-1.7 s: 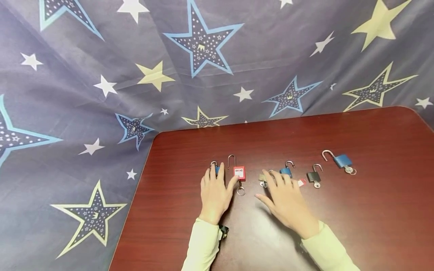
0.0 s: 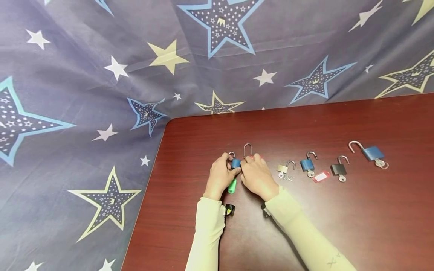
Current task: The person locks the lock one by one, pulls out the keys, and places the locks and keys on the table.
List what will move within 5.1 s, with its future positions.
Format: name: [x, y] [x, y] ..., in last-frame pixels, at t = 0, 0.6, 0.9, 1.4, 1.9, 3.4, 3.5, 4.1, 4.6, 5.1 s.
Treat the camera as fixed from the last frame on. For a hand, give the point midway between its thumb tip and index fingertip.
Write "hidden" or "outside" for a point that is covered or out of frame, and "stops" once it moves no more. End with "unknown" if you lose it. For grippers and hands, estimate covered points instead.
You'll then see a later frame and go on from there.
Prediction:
small blue padlock: [235, 163] [236, 164] [235, 161] [239, 157] [234, 158] [237, 156] [237, 155] [233, 152] [215, 151] [213, 157]
key with green tag: [233, 184] [233, 185] [235, 180] [241, 175] [239, 174] [244, 173] [244, 172] [243, 170] [229, 182] [219, 189]
left hand: [231, 164] [231, 165] [227, 160] [230, 153] [224, 147] [228, 148] [228, 147] [224, 149] [207, 148] [206, 152]
right hand: [237, 170] [237, 171] [231, 166] [232, 163] [228, 164] [229, 156] [230, 155] [231, 158] [222, 176] [212, 182]

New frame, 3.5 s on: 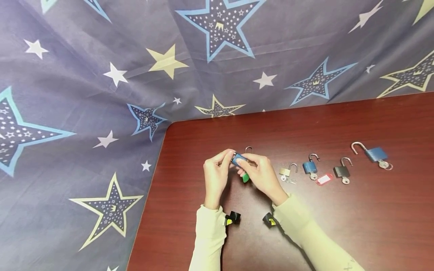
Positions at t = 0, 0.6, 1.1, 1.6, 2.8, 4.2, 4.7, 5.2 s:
small blue padlock: [238, 159] [234, 155] [215, 155] [213, 161] [220, 160] [211, 163] stops
key with green tag: [245, 176] [245, 173] [231, 187] [221, 194] [213, 193] stops
red padlock: [249, 151] [249, 151] [249, 151] [249, 151] [249, 151] [259, 172] [253, 174] [246, 175]
left hand: [229, 151] [225, 153] [208, 151] [207, 156] [213, 151] [247, 163] [237, 154] [235, 149]
right hand: [231, 159] [233, 161] [224, 180] [214, 186] [226, 170] [254, 165] [251, 167] [246, 168]

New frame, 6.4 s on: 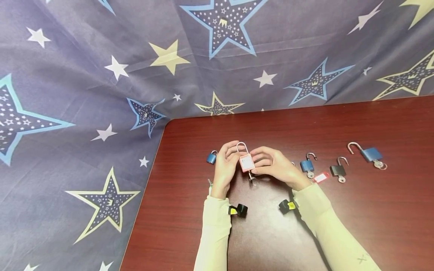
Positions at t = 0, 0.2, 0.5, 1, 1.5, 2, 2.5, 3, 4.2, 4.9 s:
red padlock: [246, 161] [247, 160] [249, 158] [244, 155] [245, 156] [241, 155] [242, 157] [243, 155] [229, 150] [239, 159]
silver key with ring: [252, 178] [253, 178] [254, 177] [251, 171] [252, 171] [245, 170] [245, 172] [246, 171] [240, 185] [244, 185]
left hand: [233, 147] [235, 146] [239, 147] [234, 145] [236, 146] [231, 146] [231, 147] [231, 146] [219, 143] [231, 152]
right hand: [244, 162] [245, 161] [246, 159] [244, 162] [241, 165] [241, 172] [242, 175] [243, 173] [238, 188] [241, 188]

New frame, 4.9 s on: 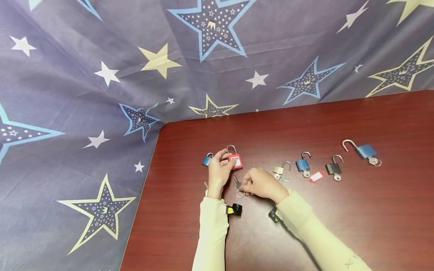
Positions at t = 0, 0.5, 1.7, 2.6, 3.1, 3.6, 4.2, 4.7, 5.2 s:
small brass padlock: [279, 170] [279, 170] hidden hidden [270, 167] [265, 162] [260, 158] [256, 154] [256, 154]
bunch of small silver keys: [281, 178] [281, 178] [281, 178] [281, 178] [271, 176] [268, 170] [259, 166] hidden hidden
left hand: [226, 154] [226, 155] [250, 157] [255, 162] [260, 165] [259, 164] [252, 155] [247, 152] [247, 151]
right hand: [237, 190] [237, 190] [268, 170] [266, 169] [262, 165] [258, 158] [254, 154] stops

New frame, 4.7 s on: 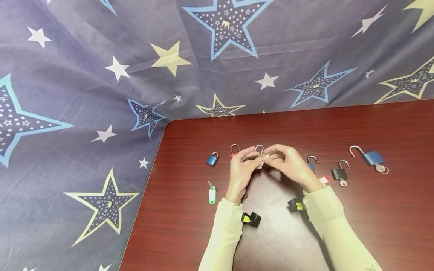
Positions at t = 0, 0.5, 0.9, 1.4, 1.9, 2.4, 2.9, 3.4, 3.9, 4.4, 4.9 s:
small brass padlock: [262, 156] [263, 156] [262, 154] [260, 154] [261, 155] [262, 158] [264, 158] [263, 161] [267, 167] [264, 166] [263, 162]
bunch of small silver keys: hidden hidden hidden [262, 166] [264, 166] [269, 172] [269, 172] [268, 173] [271, 177] [268, 176] [268, 171]
left hand: [253, 153] [254, 152] [252, 147] [257, 151] [259, 154] [262, 160] [263, 159] [262, 161] [265, 167] [261, 167] [261, 162]

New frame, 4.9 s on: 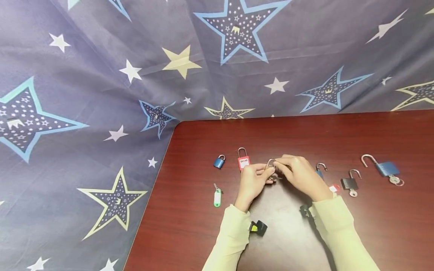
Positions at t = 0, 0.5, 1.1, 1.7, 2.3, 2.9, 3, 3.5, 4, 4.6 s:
small brass padlock: [271, 167] [258, 158] [263, 160] [250, 154] [261, 161] stops
bunch of small silver keys: [275, 177] [261, 167] [264, 170] [265, 177] [271, 188] [271, 192] stops
left hand: [268, 167] [257, 156] [261, 159] [248, 153] [255, 157] [257, 158] [256, 157] [251, 158] [264, 160] [290, 166]
right hand: [267, 165] [260, 166] [258, 169] [260, 176] [270, 188] [272, 189] [272, 188] [270, 185] [289, 164] [313, 166]

